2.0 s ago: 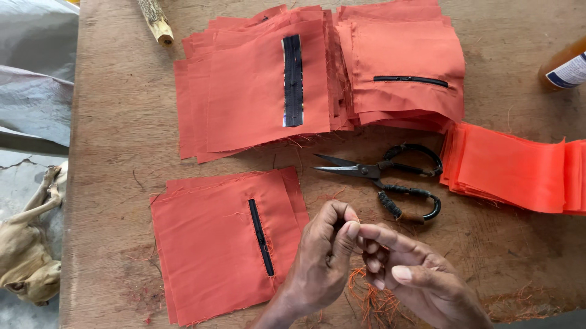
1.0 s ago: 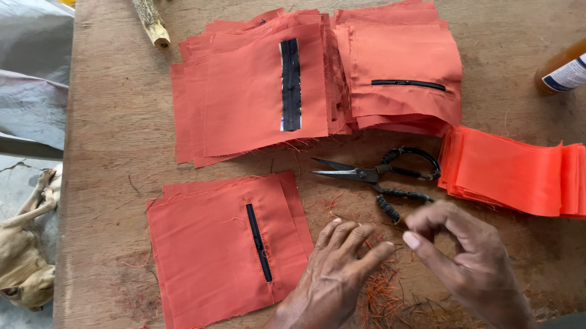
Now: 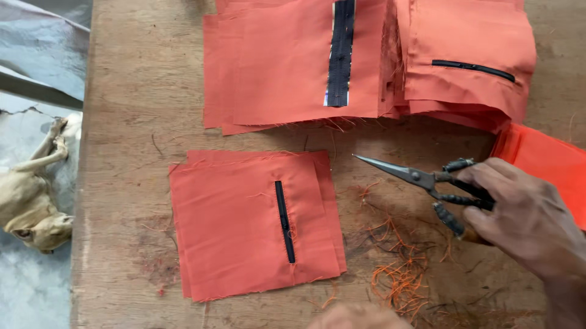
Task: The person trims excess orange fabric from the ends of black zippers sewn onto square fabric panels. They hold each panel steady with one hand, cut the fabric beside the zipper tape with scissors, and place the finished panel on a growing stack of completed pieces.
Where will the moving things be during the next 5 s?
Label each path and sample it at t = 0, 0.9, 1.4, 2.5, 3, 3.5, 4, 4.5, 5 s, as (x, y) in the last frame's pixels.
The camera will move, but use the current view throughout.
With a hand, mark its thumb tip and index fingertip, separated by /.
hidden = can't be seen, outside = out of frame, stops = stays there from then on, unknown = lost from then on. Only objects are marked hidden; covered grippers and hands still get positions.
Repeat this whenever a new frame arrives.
black-handled scissors: (428, 181) (379, 258) (374, 263) (370, 251) (373, 237) (374, 225) (375, 226) (365, 230) (366, 231)
left hand: (401, 328)/(385, 321) (297, 270)/(291, 269) (294, 263)/(291, 259) (291, 252)/(293, 242) (306, 261)/(310, 250) (306, 231)/(300, 215) (289, 215)/(282, 214) stops
right hand: (470, 211)/(469, 181) (416, 266)/(412, 234) (405, 263)/(402, 236) (409, 263)/(400, 239) (402, 255)/(399, 220) (404, 247)/(400, 218) (403, 249)/(400, 212) (400, 242)/(388, 211) (401, 239)/(394, 214)

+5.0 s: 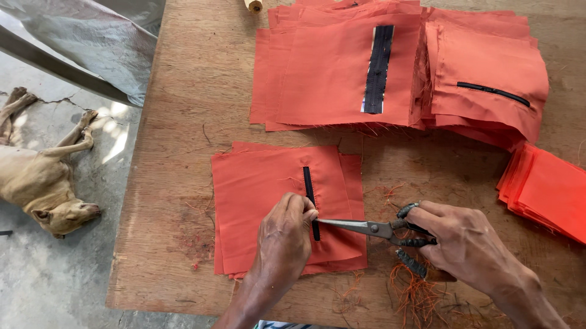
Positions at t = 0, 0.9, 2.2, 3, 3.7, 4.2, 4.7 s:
black-handled scissors: (385, 230) (399, 212) (404, 205) (405, 206) (424, 200) (428, 228) (450, 231)
left hand: (313, 211)/(308, 210) (284, 178)/(284, 165) (365, 245)/(374, 234) (374, 250)/(382, 224) (381, 258)/(391, 232) (331, 267)/(328, 225) (335, 258)/(323, 234)
right hand: (415, 245)/(410, 220) (414, 235)/(421, 212) (414, 232)/(421, 217) (389, 231)/(396, 216) (403, 235)/(410, 218) (439, 253)/(446, 230) (441, 256)/(461, 242)

